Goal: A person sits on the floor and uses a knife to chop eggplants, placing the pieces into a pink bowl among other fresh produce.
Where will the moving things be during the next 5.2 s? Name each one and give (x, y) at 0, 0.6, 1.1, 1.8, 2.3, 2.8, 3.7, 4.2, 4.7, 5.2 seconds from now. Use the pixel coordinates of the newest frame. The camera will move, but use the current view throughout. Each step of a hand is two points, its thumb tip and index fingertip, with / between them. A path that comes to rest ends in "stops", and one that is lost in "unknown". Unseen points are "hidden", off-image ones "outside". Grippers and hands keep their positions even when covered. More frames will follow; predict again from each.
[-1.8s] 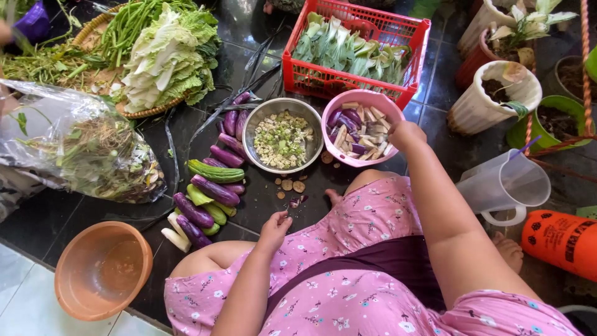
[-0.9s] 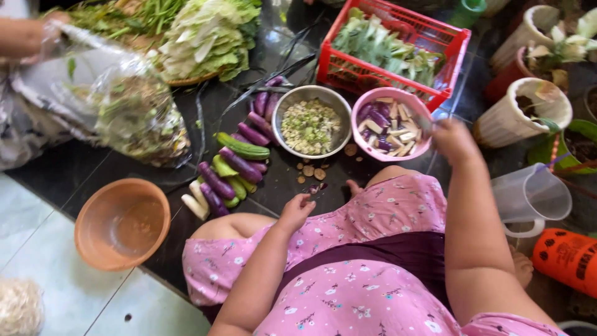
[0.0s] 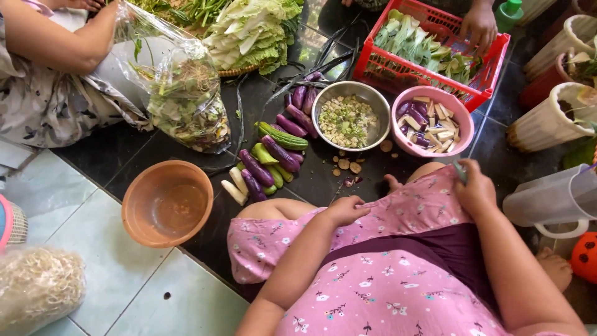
small kitchen knife with teal handle: (460, 172) (498, 121) (532, 89) (519, 84) hidden hidden outside (570, 102) hidden hidden
left hand: (368, 211)/(361, 205) (378, 225)/(374, 229) (375, 233)/(390, 229) (370, 236)/(375, 208) (377, 218)/(373, 195) (374, 207)/(367, 187) (404, 98)/(408, 97) (368, 187)/(352, 172) (363, 183)/(357, 183) (366, 179)/(354, 164)
right hand: (458, 182)/(461, 163) (498, 148)/(506, 136) (525, 134)/(525, 110) (509, 129)/(507, 104) (340, 141)/(343, 160) (585, 172)/(562, 175) outside (543, 113)/(552, 103) unknown

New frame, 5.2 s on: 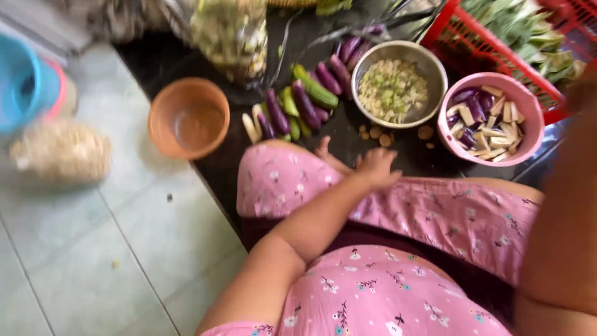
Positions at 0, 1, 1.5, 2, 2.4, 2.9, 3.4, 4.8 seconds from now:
small kitchen knife with teal handle: hidden (475, 88) (467, 96) (470, 95) (422, 137) (388, 149) (392, 146) (395, 146)
long purple eggplant: (265, 126) (273, 116) (327, 113) (361, 151) (370, 154) (365, 172) stops
left hand: (400, 176)/(394, 156) (274, 132)/(267, 119) (330, 130)/(319, 109) (350, 140)/(360, 131) (364, 134)/(376, 133) (374, 156)/(380, 153) (371, 156)/(381, 149) (377, 160)/(382, 149)
right hand: (551, 87)/(551, 81) (468, 117)/(468, 116) (467, 121)/(471, 110) (472, 121)/(478, 104) (424, 152)/(433, 121) (400, 164)/(398, 138) (404, 161)/(400, 136) (405, 156)/(396, 140)

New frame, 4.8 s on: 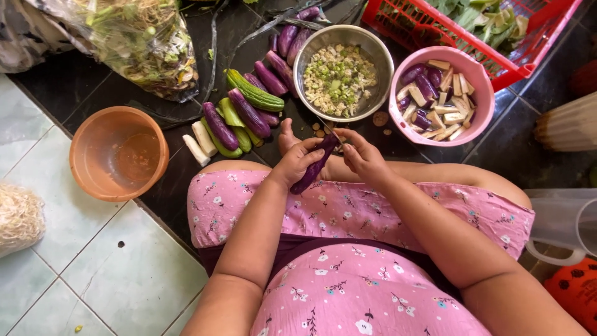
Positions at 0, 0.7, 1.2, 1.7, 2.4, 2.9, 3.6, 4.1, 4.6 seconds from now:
small kitchen knife with teal handle: (335, 136) (336, 125) (318, 125) (316, 127) (334, 128) (359, 149) (359, 148) (353, 146) (368, 139)
long purple eggplant: (313, 164) (321, 162) (324, 162) (322, 165) (327, 163) (332, 172) (333, 171) (332, 172) (330, 163)
left hand: (323, 152)/(326, 139) (326, 145)/(331, 140) (322, 140)/(324, 140) (323, 144)/(325, 143) (332, 145)/(333, 142) (345, 162)/(347, 155) (345, 162)/(345, 156) (347, 166)/(348, 158) (336, 148)/(339, 145)
right hand: (346, 145)/(335, 130) (343, 132)/(333, 122) (331, 132)/(325, 129) (330, 133)/(325, 131) (346, 138)/(339, 128) (365, 160)/(357, 144) (368, 159)/(358, 145) (363, 155)/(355, 145) (375, 150)/(371, 142)

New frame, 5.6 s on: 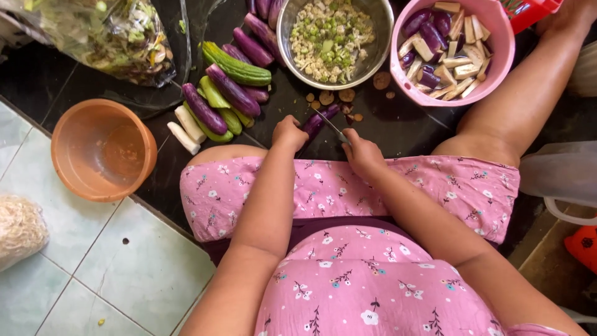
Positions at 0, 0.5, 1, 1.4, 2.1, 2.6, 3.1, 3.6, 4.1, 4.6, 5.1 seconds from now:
small kitchen knife with teal handle: (334, 129) (328, 133) (324, 132) (322, 132) (330, 125) (328, 126) (328, 125) (327, 125) (322, 134) stops
right hand: (345, 147)/(345, 136) (339, 149)/(340, 139) (336, 149)/(340, 146) (338, 149)/(338, 142) (338, 142)/(346, 140) (338, 142)/(344, 137) (342, 144)/(344, 132) (339, 143)/(343, 136) (332, 150)/(339, 147) (333, 150)/(338, 147) (337, 151)/(336, 146)

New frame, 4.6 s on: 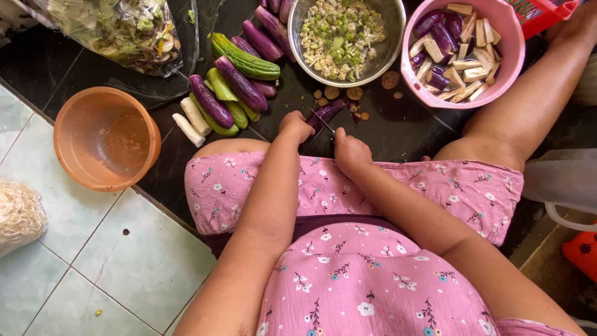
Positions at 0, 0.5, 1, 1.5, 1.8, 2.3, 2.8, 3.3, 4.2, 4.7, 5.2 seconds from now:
small kitchen knife with teal handle: (326, 125) (325, 125) (325, 125) (327, 124) (326, 125) (326, 127) (327, 126) (344, 139) (362, 136) (350, 140) (350, 138)
long purple eggplant: (319, 118) (320, 118) (321, 116) (322, 115) (322, 116) (322, 117) (323, 116) (306, 100) (337, 135) (336, 125) (336, 123)
left hand: (312, 133)/(304, 124) (315, 133)/(300, 123) (316, 129)/(303, 122) (315, 129)/(303, 122) (316, 130)/(304, 124) (315, 131)/(304, 125) (316, 130)/(305, 124) (313, 111)/(298, 100) (347, 154)/(346, 118) (345, 146)/(331, 107) (347, 146)/(330, 106)
right hand: (337, 143)/(342, 140) (340, 144)/(340, 140) (342, 147)/(341, 139) (343, 146)/(342, 141) (343, 144)/(342, 138) (341, 143)/(340, 133) (342, 142)/(340, 137) (361, 155)/(362, 148) (369, 149)/(365, 128) (362, 152)/(354, 131) (361, 150)/(353, 129)

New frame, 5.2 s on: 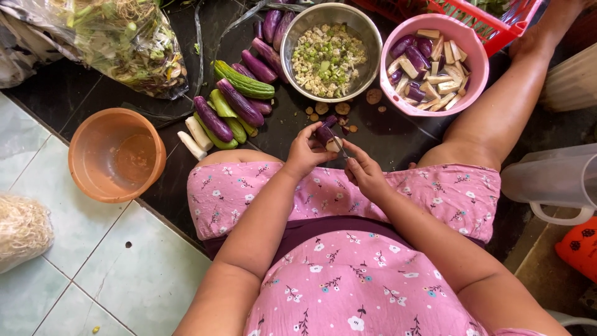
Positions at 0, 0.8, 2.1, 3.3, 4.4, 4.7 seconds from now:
left hand: (339, 158)/(322, 124) (337, 154)/(317, 121) (336, 155)/(325, 128) (340, 159)/(329, 128) (342, 157)/(336, 161) (340, 159)/(336, 159)
right hand: (351, 158)/(343, 141) (351, 162)/(343, 143) (345, 160)/(342, 142) (345, 159)/(343, 138) (351, 155)/(358, 128) (352, 153)/(362, 127)

